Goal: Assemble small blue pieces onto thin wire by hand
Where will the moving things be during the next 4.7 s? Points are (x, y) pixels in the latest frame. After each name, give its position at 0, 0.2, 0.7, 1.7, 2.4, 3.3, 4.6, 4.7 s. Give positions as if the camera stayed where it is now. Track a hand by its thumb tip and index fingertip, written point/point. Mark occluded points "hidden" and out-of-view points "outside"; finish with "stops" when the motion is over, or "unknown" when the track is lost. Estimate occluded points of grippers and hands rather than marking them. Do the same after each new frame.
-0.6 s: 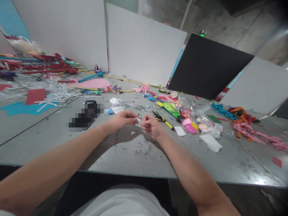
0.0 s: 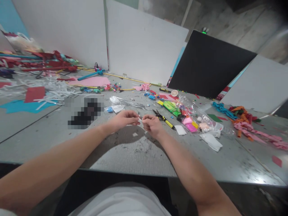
right hand: (142, 121)/(144, 121) (141, 121)/(143, 121) (140, 121)/(142, 121) (142, 119)/(144, 120) (146, 114)/(146, 122) (141, 119)/(144, 119) (140, 122)/(142, 122) (139, 122)/(141, 122)

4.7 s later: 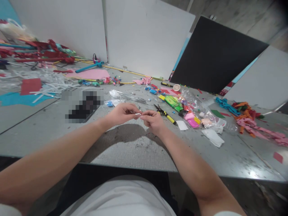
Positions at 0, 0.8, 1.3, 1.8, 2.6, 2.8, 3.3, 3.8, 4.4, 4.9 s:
right hand: (140, 116)/(142, 116) (143, 114)/(144, 113) (142, 115)/(144, 114) (142, 115)/(143, 114) (140, 114)/(140, 114) (142, 112)/(143, 112) (141, 114)/(142, 114) (144, 112)/(144, 112) (139, 118)/(139, 115) (147, 112)/(146, 111)

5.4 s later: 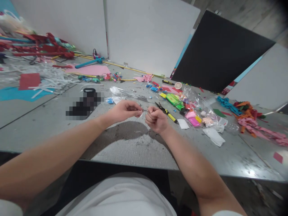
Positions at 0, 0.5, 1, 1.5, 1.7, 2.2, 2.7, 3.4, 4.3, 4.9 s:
small blue and white piece on wire: (144, 111) (146, 109) (142, 113) (144, 109) (144, 109) (141, 113) (151, 104) (143, 109) (138, 109) (137, 114)
left hand: (143, 114)/(142, 112) (142, 114)/(141, 110) (140, 116)/(140, 116) (140, 114)/(141, 112) (141, 113)/(139, 111) (141, 112)/(138, 112) (131, 114)/(131, 114) (141, 117)/(140, 114) (141, 114)/(138, 115) (143, 110)/(140, 116)
right hand: (150, 115)/(152, 114) (148, 112)/(150, 106) (137, 115)/(141, 116) (143, 109)/(144, 107) (141, 110)/(144, 109) (138, 115)/(140, 113) (149, 104)/(150, 102) (143, 111)/(143, 108) (164, 105)/(163, 104) (165, 108)/(162, 107)

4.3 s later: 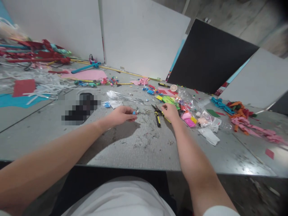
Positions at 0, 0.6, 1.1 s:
small blue and white piece on wire: (135, 113) (134, 118) (135, 121)

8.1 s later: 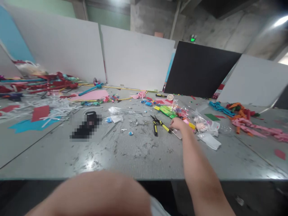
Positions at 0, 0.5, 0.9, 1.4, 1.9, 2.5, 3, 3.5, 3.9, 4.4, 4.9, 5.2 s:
short thin wire: (176, 135) (176, 135) hidden hidden hidden (169, 156) (152, 141) (134, 125) (135, 125) (137, 124) (135, 126) (134, 126)
right hand: (171, 128)/(170, 127) (172, 129)/(170, 127) (172, 132)/(170, 128) (168, 133)/(168, 127) (168, 131)/(168, 127) (171, 180)/(168, 163) (130, 146)/(134, 150) (135, 125)/(139, 125) (136, 126)/(138, 126) (137, 124)/(139, 124) (135, 126)/(138, 126) (135, 127)/(136, 127)

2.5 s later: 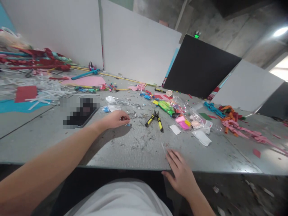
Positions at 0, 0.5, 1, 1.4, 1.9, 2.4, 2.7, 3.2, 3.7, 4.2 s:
short thin wire: (164, 149) (149, 133) (133, 116) (134, 117) (136, 116) (135, 117) stops
left hand: (129, 121)/(128, 122) (134, 116)/(134, 121) (134, 116)/(131, 121) (135, 117)/(134, 120) (135, 119)/(137, 118) (134, 119)/(134, 119) stops
right hand: (164, 170)/(163, 155) (129, 137)/(132, 140) (133, 116)/(137, 117) (135, 118)/(137, 118) (136, 116)/(138, 116) (135, 117)/(137, 117) stops

